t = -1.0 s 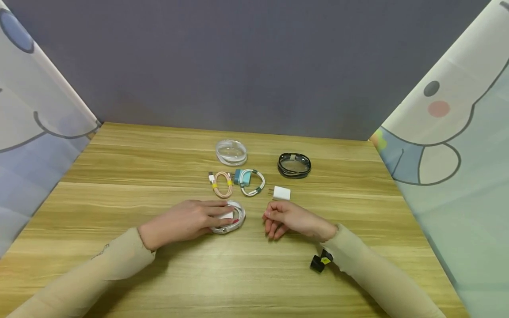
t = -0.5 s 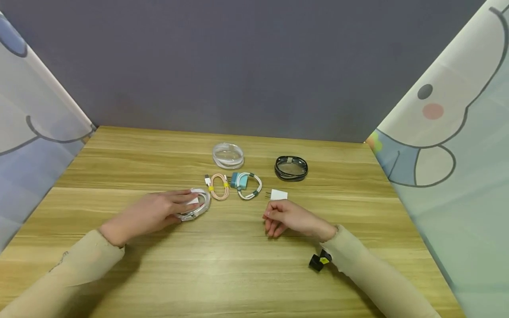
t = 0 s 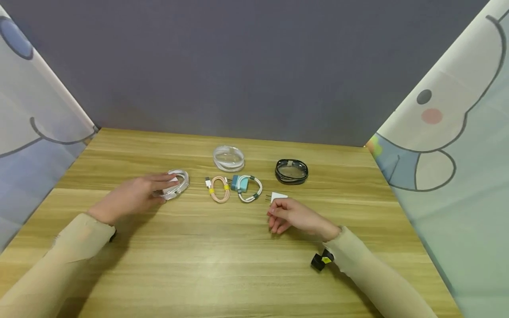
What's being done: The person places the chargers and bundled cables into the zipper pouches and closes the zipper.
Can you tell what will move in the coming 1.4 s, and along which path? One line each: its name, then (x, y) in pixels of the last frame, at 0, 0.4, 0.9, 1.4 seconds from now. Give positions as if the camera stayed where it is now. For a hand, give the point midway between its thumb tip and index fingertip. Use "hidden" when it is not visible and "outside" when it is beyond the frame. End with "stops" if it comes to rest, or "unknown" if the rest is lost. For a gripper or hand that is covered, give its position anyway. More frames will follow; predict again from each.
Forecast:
clear white zipper pouch with white charger and cable: (174, 185) (166, 176) stops
left hand: (164, 193) (161, 185) (175, 170) (208, 158)
right hand: (268, 217) (275, 207) (274, 190) (263, 177)

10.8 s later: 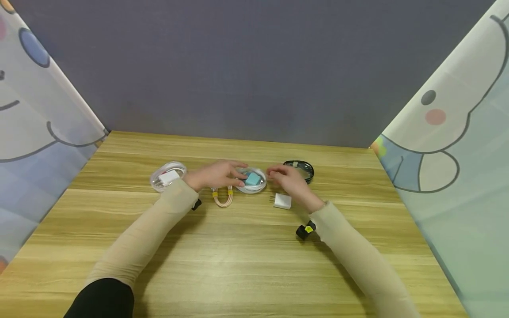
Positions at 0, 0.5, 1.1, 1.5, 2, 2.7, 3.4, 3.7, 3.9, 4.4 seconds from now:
clear white zipper pouch: (251, 180) (254, 188) (255, 193) (255, 202) (258, 210) (253, 218) (250, 221) stops
white coiled cable with green ties: (251, 182) (254, 189) (255, 195) (255, 204) (258, 212) hidden hidden hidden hidden hidden
teal charger: (253, 179) (255, 188) (256, 193) (257, 202) (260, 210) (253, 216) (251, 221) stops
white charger: (282, 201) (282, 201) (282, 201) (284, 195) (282, 189) stops
left hand: (244, 183) (245, 193) (244, 201) (244, 210) (245, 219) (250, 228) (247, 229) (246, 231) stops
right hand: (268, 171) (282, 180) (280, 215) (281, 210) (279, 206) (267, 212) (260, 213) (256, 212) (258, 214) (260, 213)

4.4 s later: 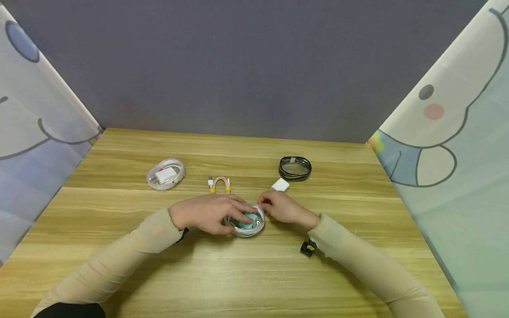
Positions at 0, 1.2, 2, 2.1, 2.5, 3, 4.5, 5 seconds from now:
teal charger: (248, 221) (250, 223) (250, 219) (250, 217) (250, 215) (250, 214) stops
left hand: (243, 231) (244, 233) (241, 226) (241, 224) (245, 226) (243, 226) (243, 216) (247, 219)
right hand: (259, 210) (270, 221) (266, 217) (265, 215) (264, 207) (268, 212) stops

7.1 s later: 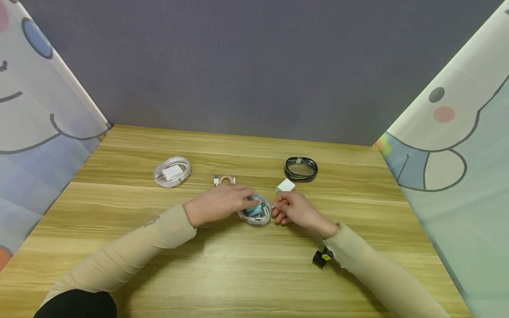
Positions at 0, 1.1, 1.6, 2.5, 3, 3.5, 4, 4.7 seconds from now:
clear white zipper pouch: (255, 209) (257, 208) (259, 207) (261, 206) (259, 199) (256, 184) (251, 173) (247, 165)
teal charger: (255, 208) (258, 205) (260, 204) (261, 203) (259, 197) (257, 181) (252, 170) (248, 162)
left hand: (248, 208) (249, 211) (253, 210) (257, 216) (253, 208) (252, 195) (248, 184) (245, 173)
right hand: (274, 209) (279, 219) (278, 222) (274, 222) (276, 219) (280, 214) (286, 206) (298, 189)

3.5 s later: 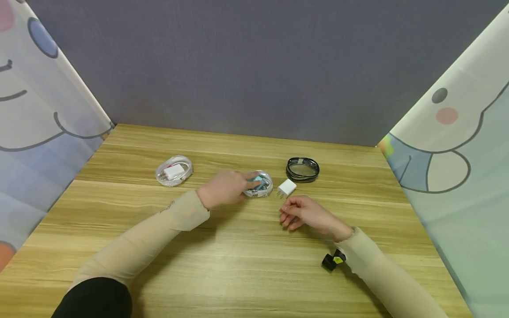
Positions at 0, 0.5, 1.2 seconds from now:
clear white zipper pouch: (257, 184) (252, 172) (249, 165)
teal charger: (258, 181) (253, 170) (250, 162)
left hand: (253, 195) (249, 184) (246, 173)
right hand: (281, 214) (287, 206) (299, 189)

